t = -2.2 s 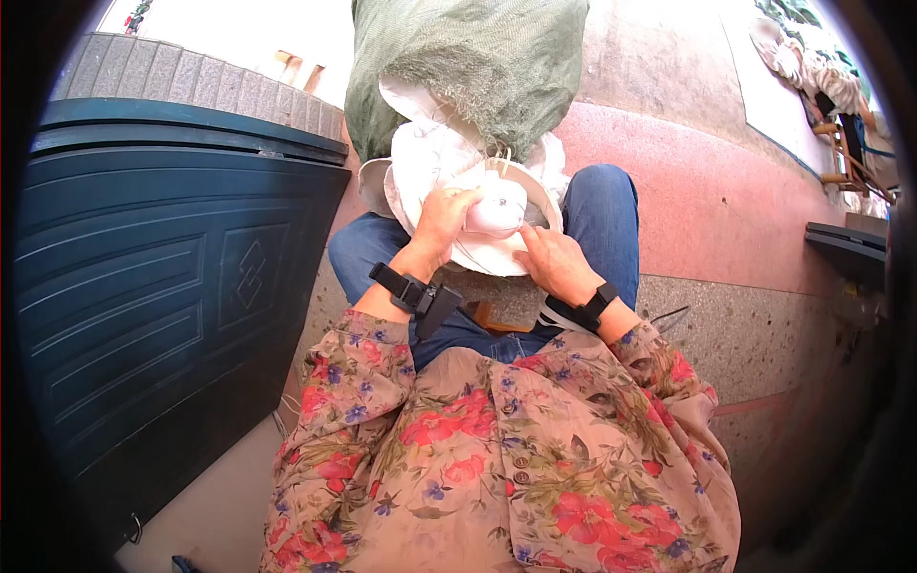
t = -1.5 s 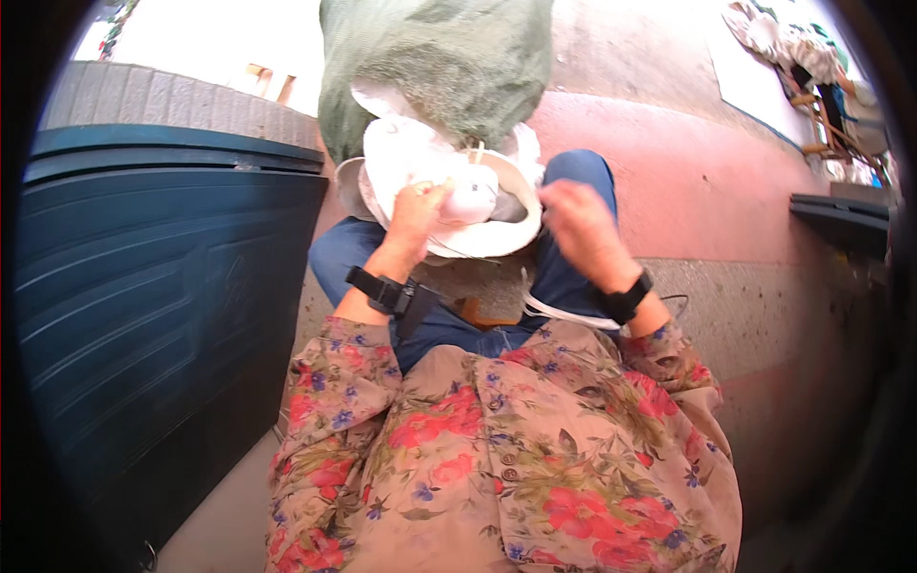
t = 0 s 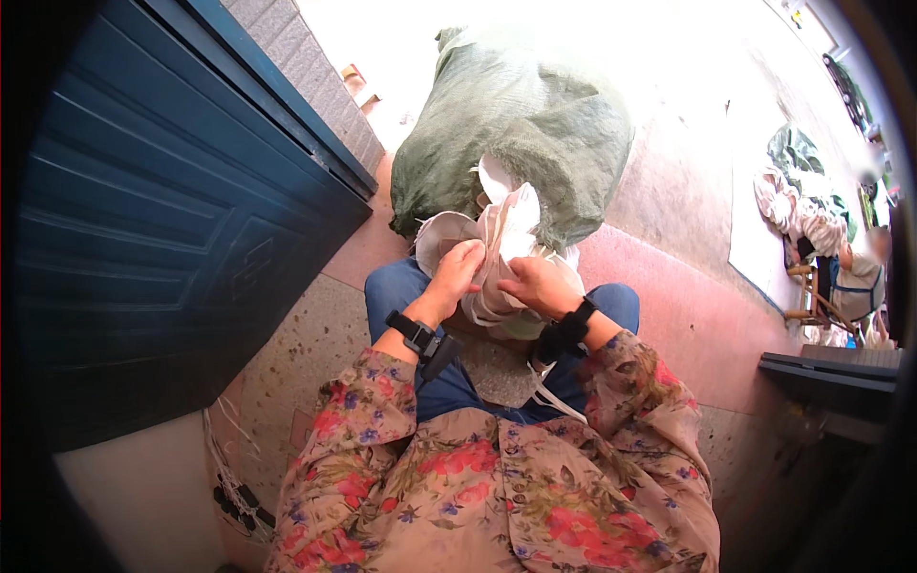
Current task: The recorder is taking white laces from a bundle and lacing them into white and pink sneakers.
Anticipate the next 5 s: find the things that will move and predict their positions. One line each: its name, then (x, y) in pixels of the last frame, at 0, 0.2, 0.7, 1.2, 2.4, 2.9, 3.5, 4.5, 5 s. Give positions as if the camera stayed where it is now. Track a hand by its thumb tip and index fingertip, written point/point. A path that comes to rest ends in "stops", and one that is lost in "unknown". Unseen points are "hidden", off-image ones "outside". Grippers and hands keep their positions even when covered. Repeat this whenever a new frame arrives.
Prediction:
bundle of white and pink sneaker uppers: (494, 258) (495, 251) (505, 262) (484, 231) (299, 369) (271, 335) (346, 284) (310, 288) (310, 288)
green woven sack: (513, 126) (513, 126) (513, 126) (510, 114) (545, 154) (529, 151) (517, 123) (504, 130) (504, 130)
bundle of white laces: hidden hidden hidden hidden hidden hidden (504, 198) (582, 144) (516, 117)
left hand: (484, 246)/(485, 247) (503, 272)/(473, 233) (494, 290)/(494, 286) (441, 252)/(441, 236) (174, 370)/(163, 349) (156, 343)/(150, 337) (316, 288)/(310, 283) (391, 266)/(368, 225) (547, 214)/(545, 184)
right hand: (501, 285)/(516, 276) (527, 276)/(540, 283) (557, 191)/(563, 178) (621, 145)/(618, 145) (570, 224)/(563, 218) (497, 252)/(496, 248) (530, 166)/(522, 159) (667, 131)/(644, 122) (596, 66)/(570, 76)

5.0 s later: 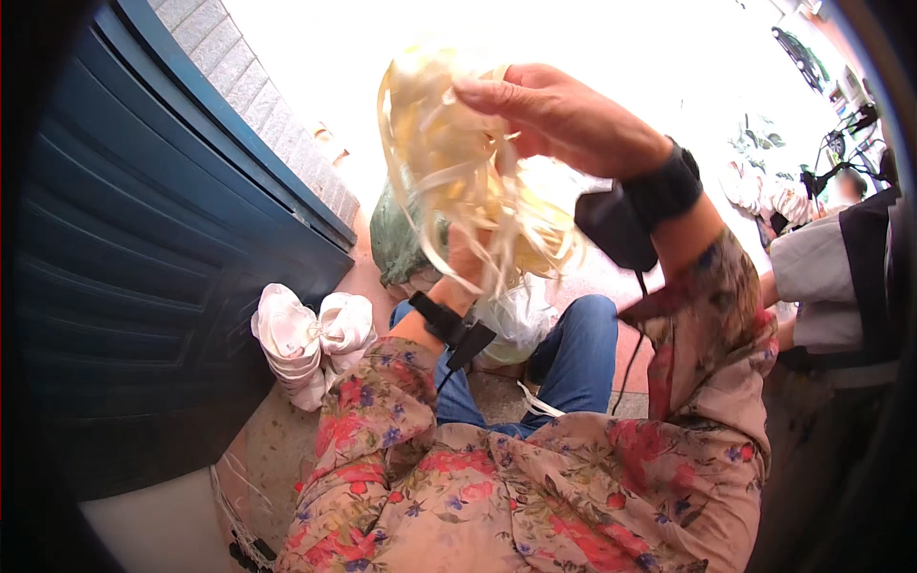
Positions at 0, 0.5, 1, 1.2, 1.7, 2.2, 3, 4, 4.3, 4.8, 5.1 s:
bundle of white laces: (458, 158) (438, 196) (608, 176) (681, 199) (662, 31) (495, 114) stops
bundle of white laces: hidden hidden hidden (468, 265) (468, 265) (468, 265) (467, 289) (821, 375) (811, 405) (726, 430) (749, 450)
left hand: (502, 238)/(498, 212) (379, 200)/(404, 176) (375, 221)/(379, 217) (386, 256)/(388, 251) (376, 287)/(378, 286) (408, 308)/(407, 307) (401, 308)/(402, 307) (327, 197)/(330, 194) (283, 163)/(267, 139) (521, 368)/(530, 358) (400, 179)/(400, 175)
right hand: (496, 108)/(484, 119) (512, 221)/(509, 131) (794, 43)/(780, 9) (818, 64)/(808, 42) unknown

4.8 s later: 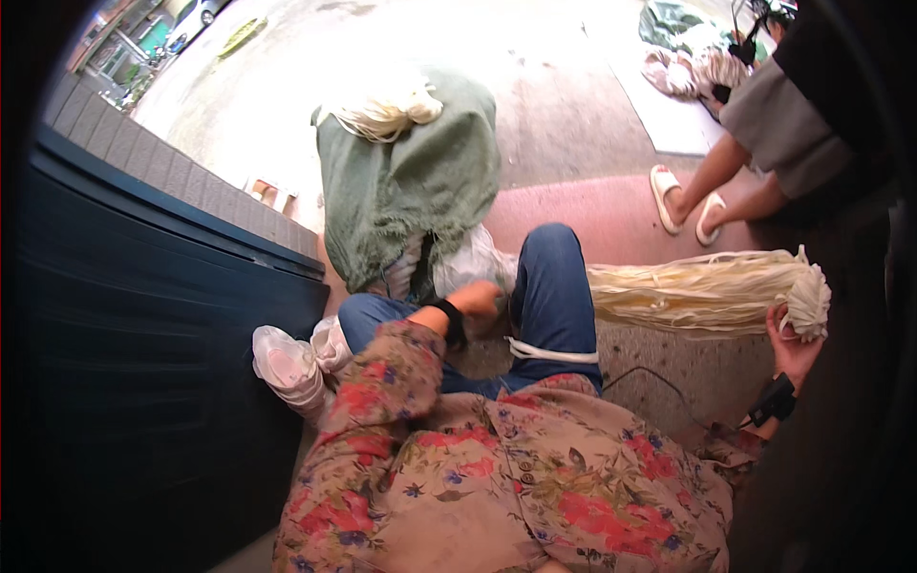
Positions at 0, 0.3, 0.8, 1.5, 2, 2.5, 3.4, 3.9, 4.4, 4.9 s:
bundle of white laces: (709, 295) (737, 304) (625, 273) (559, 260) (564, 243) (565, 237) (519, 257) (528, 268) (533, 275) (534, 275)
left hand: (490, 311)/(497, 299) (327, 198)/(328, 194) (610, 323)/(615, 242) (511, 272)/(510, 248) (540, 231)/(533, 215) (541, 233)/(536, 199) (480, 290)/(484, 249) (481, 322)/(479, 286) (482, 329)/(491, 305) (491, 336)/(502, 321)
right hand: (816, 318)/(806, 297) (826, 314)/(814, 293) (652, 269)/(635, 253) (695, 253)/(698, 237) (615, 244)/(619, 226) (710, 303)/(725, 286) (563, 274)/(558, 262) (542, 295)/(546, 293) (546, 301)/(544, 290) (542, 294)/(533, 276)

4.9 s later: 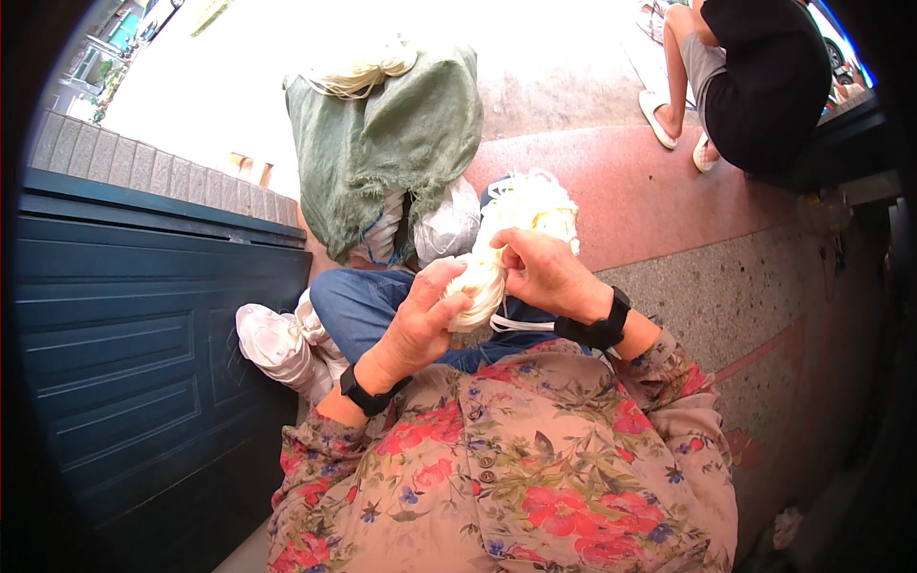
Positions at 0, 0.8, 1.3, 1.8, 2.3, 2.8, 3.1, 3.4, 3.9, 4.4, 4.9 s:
bundle of white laces: (504, 246) (493, 237) (496, 233) (505, 234) (504, 237) (507, 234) (514, 229) (515, 228) (507, 230) (519, 230) (520, 234)
left hand: (456, 317)/(465, 301) (458, 280)/(441, 245) (459, 265)/(451, 225) (463, 243)/(472, 213) (455, 241)/(467, 212) (490, 239)/(503, 211) (500, 243)/(503, 200) (508, 240)/(511, 197) (470, 224)/(492, 198) (495, 237)/(511, 206) (482, 227)/(508, 207)
right hand: (512, 269)/(501, 249) (546, 189)/(544, 174) (525, 251)/(521, 239) (576, 195)/(573, 200) (704, 165)/(692, 147) (530, 267)/(525, 247) (531, 264)/(535, 242) (525, 255)/(532, 247) (671, 205)/(673, 199) (541, 273)/(535, 245) (543, 276)/(539, 258)

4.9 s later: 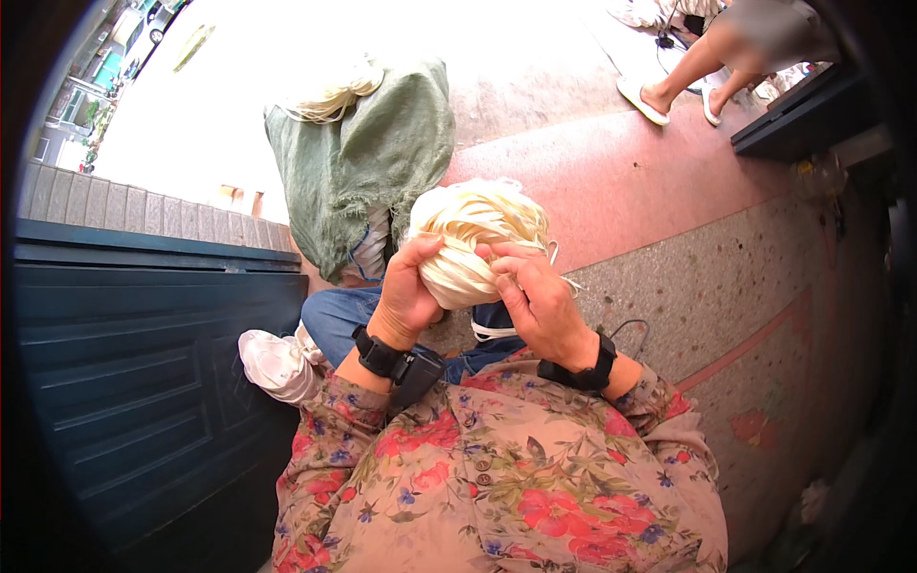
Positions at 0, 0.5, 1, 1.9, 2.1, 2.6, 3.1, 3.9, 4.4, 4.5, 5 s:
bundle of white laces: (477, 241) (477, 240) (491, 242) (475, 235) (482, 248) (553, 249) (565, 297) (589, 290) (697, 232) (710, 215) (717, 223)
single white lace: hidden hidden hidden hidden hidden hidden hidden (185, 289) (188, 298) (222, 262) (381, 161)
left hand: (439, 238)/(467, 215) (438, 238)/(468, 213) (428, 235)/(472, 205) (459, 219)/(460, 185) (433, 197)/(412, 174) (481, 216)/(490, 208) (521, 260)/(517, 258) (169, 277)/(175, 281) (169, 271)/(174, 274) (196, 225)/(202, 207) (367, 92)/(390, 63)
right hand: (503, 281)/(499, 263) (492, 274)/(482, 252) (607, 180)/(607, 182) (479, 312)/(448, 269) (504, 316)/(468, 300) (645, 256)/(563, 276) (632, 350)/(552, 323) (680, 304)/(591, 297) (837, 232)/(808, 164) (847, 212)/(815, 142) (841, 205)/(791, 129)

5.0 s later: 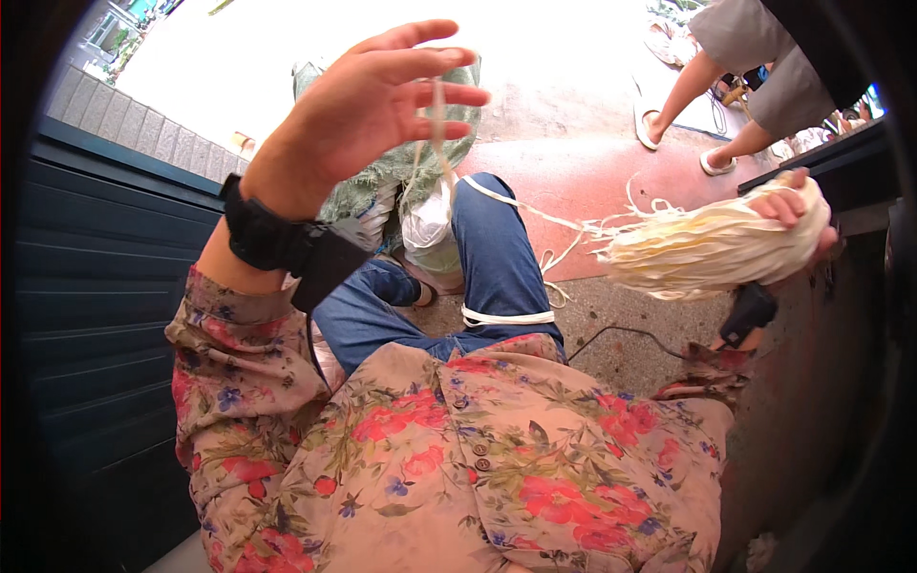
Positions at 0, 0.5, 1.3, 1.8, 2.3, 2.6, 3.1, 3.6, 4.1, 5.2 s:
bundle of white laces: (719, 244) (607, 211) (641, 181) (666, 172) (635, 145) (625, 175) (609, 215) (540, 169) (527, 173) (562, 301)
single white lace: (437, 115) (627, 132) (631, 61) hidden hidden hidden hidden hidden hidden hidden
left hand: (447, 47)/(463, 32) (659, 99)/(642, 64) (567, 51)/(557, 32) (630, 199)/(648, 141) (538, 200)/(613, 158) (490, 315)/(611, 292) (510, 406)/(585, 349) (355, 259)/(380, 180) (332, 188)/(347, 124) (499, 292)/(512, 251)
right hand: (834, 246)/(799, 172) (704, 157)/(625, 123) (780, 98)/(655, 51) (802, 74)/(691, 11) outside (736, 21)/outside (715, 34)/(658, 22) (794, 151)/(761, 96) (789, 212)/(773, 167) unknown

